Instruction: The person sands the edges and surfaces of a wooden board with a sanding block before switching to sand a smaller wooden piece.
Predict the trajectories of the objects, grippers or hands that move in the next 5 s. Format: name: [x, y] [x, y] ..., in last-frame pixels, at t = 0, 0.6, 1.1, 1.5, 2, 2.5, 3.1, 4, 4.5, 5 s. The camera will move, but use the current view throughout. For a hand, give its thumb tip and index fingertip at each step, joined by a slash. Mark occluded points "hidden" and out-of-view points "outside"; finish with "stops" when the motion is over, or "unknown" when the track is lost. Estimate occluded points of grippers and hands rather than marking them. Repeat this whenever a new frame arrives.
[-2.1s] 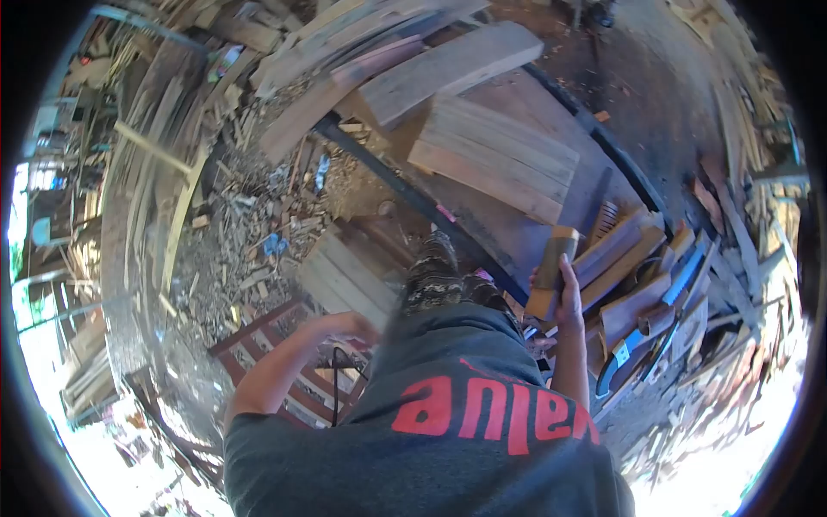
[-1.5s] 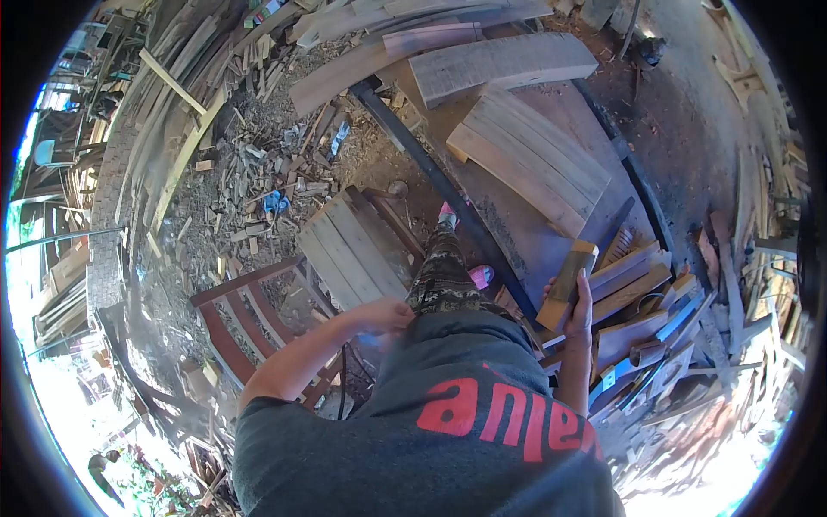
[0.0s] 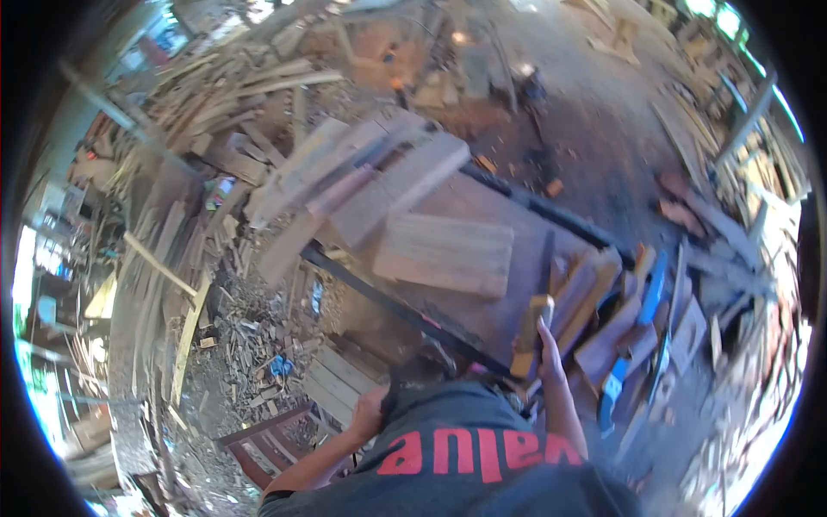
sanding block: [531, 336] [528, 324] [548, 320] [587, 329] [554, 326] [524, 271] [522, 260] [517, 280] [515, 281] [515, 261]
left hand: [396, 403]/[396, 395] [383, 347]/[383, 343] [488, 278]/[491, 257] [487, 255]/[486, 233] [492, 254]/[490, 233] [497, 260]/[496, 236] stops
right hand: [543, 321]/[523, 329] [536, 313]/[521, 321] [554, 312]/[543, 319] [592, 329]/[580, 327] [561, 328]/[546, 326] [516, 283]/[524, 281] [521, 267]/[528, 267] [516, 285]/[524, 283] [514, 284]/[521, 283] [516, 260]/[525, 259]

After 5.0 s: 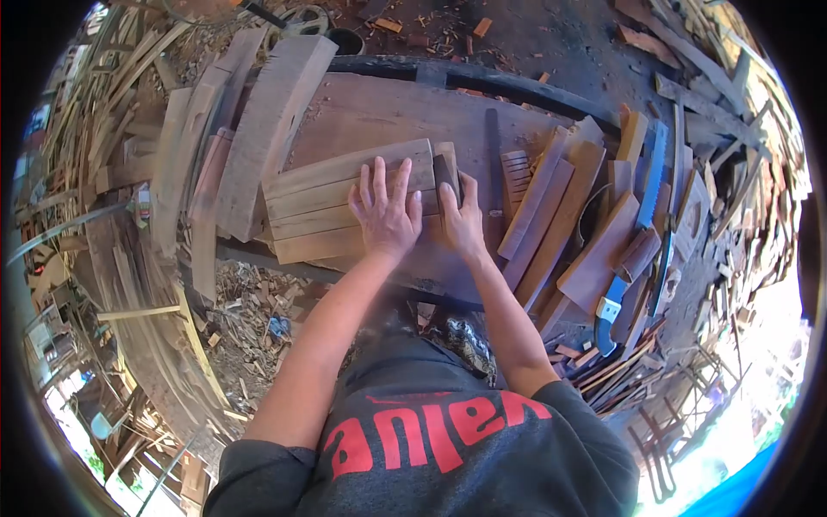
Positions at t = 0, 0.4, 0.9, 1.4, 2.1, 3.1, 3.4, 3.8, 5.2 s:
sanding block: [446, 184] [450, 187] [454, 239] [460, 265] [441, 182] [439, 140] [437, 141] [438, 141] [441, 171]
right hand: [445, 186]/[460, 173] [448, 191]/[462, 180] [450, 235]/[462, 217] [457, 270]/[467, 253] [437, 184]/[454, 161] [440, 132]/[446, 133] [438, 131]/[445, 135] [436, 125]/[443, 131] [441, 165]/[449, 160]

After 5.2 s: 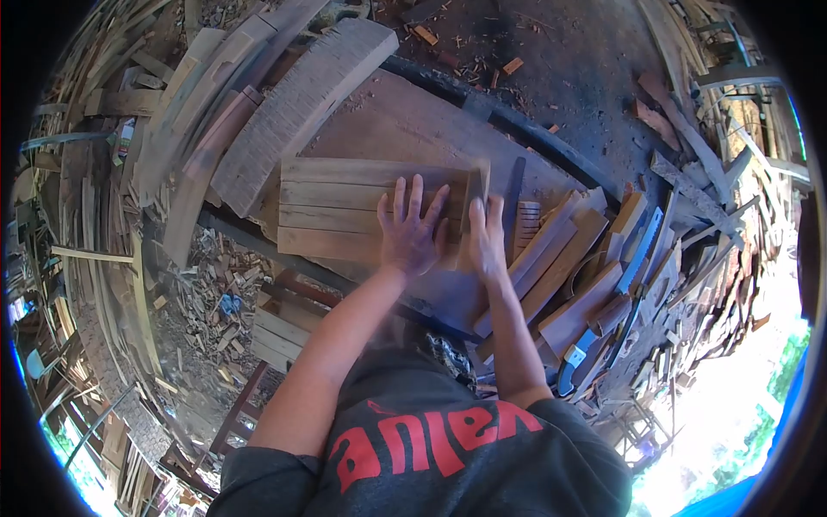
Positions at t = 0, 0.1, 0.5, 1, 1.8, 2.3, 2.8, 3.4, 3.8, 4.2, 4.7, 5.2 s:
sanding block: [476, 207] [478, 175] [477, 174] [476, 213] [467, 247] [471, 274] [470, 219] [468, 255] [468, 247] [469, 237] [473, 216] [469, 258]
right hand: [481, 202]/[483, 197] [484, 173]/[486, 171] [483, 166]/[483, 167] [480, 212]/[485, 199] [465, 258]/[477, 239] [473, 279]/[481, 262] [471, 229]/[478, 222] [470, 261]/[476, 248] [469, 256]/[475, 246] [470, 245]/[477, 237] [475, 225]/[481, 217] [468, 266]/[478, 248]

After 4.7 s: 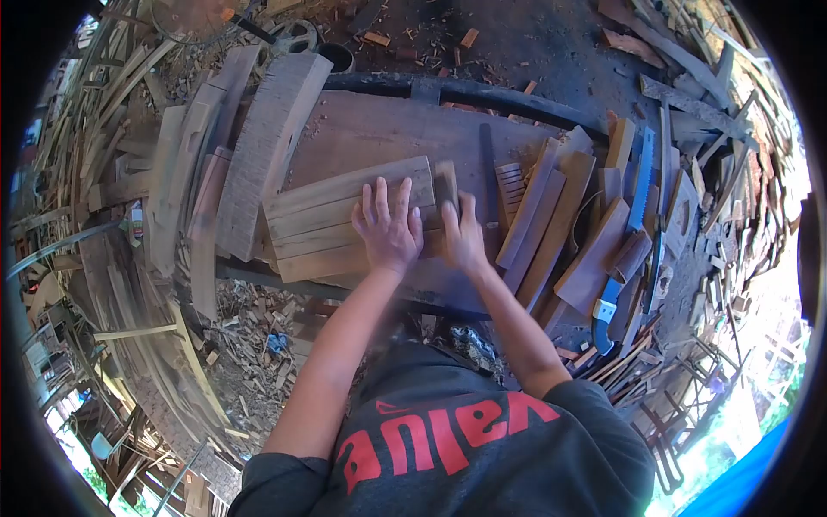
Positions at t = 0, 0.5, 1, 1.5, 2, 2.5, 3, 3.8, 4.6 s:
sanding block: [446, 198] [454, 240] [460, 281] [530, 306] [511, 311] [503, 302] [476, 286] [501, 300] [479, 278]
slatted wooden board: [351, 221] [352, 220] [356, 223] [355, 222] [354, 216] [354, 216] [349, 222] [351, 260] [361, 247]
left hand: [414, 212]/[406, 180] [414, 210]/[407, 179] [415, 210]/[408, 180] [448, 257]/[444, 236] [442, 221]/[436, 206] [373, 256]/[369, 251] [323, 243]/[339, 230] [354, 228]/[350, 215] [416, 201]/[399, 189]
right hand: [448, 206]/[457, 196] [453, 248]/[462, 227] [461, 294]/[467, 272] [534, 318]/[538, 296] [513, 319]/[518, 300] [507, 305]/[510, 289] [478, 286]/[477, 269] [513, 298]/[502, 284] [482, 279]/[491, 258]

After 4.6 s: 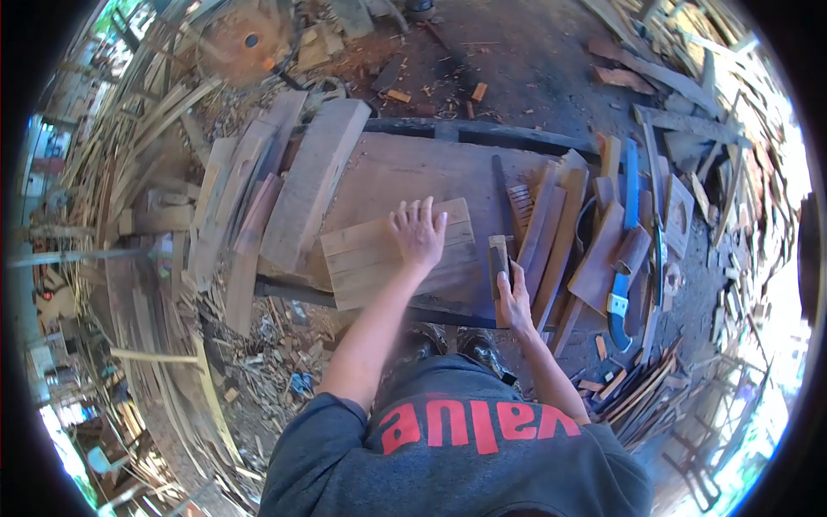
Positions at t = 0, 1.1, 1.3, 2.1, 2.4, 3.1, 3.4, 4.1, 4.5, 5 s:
sanding block: [500, 275] [471, 195] [475, 202] [469, 184] [477, 204] [470, 173] [478, 202] [480, 215] [492, 235] [476, 187]
slatted wooden board: [398, 253] [405, 248] [404, 247] [414, 241] [419, 235] [422, 245] [419, 243] [417, 249] [423, 250] [426, 254]
left hand: [444, 212]/[430, 204] [449, 203]/[439, 206] [448, 200]/[437, 206] [450, 203]/[438, 210] [451, 203]/[439, 207] [447, 204]/[434, 210] [450, 204]/[435, 209] [452, 203]/[436, 208] [451, 205]/[437, 209] [462, 225]/[447, 198]
right hand: [502, 273]/[509, 260] [471, 194]/[479, 186] [474, 210]/[481, 201] [473, 188]/[476, 185] [479, 206]/[481, 202] [472, 184]/[479, 176] [478, 209]/[485, 200] [482, 225]/[486, 212] [496, 238]/[496, 232] [476, 191]/[479, 191]

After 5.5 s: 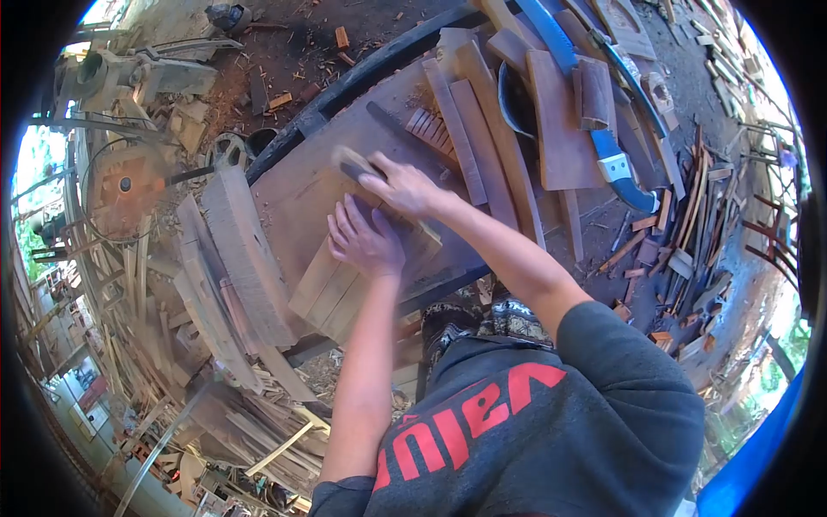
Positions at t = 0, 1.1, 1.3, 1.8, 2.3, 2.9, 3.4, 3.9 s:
sanding block: [363, 173] [392, 270] [320, 199] [307, 194] [318, 206] [383, 264] [388, 261] [376, 254]
slatted wooden board: [362, 268] [356, 276] [352, 279] stops
left hand: [377, 209]/[346, 196] [338, 268]/[309, 261] stops
right hand: [363, 179]/[371, 166] [414, 280]/[387, 255] [340, 213]/[321, 185] [329, 211]/[305, 181] [337, 220]/[310, 191] [401, 279]/[376, 252] [406, 274]/[381, 245] [397, 265]/[370, 243]

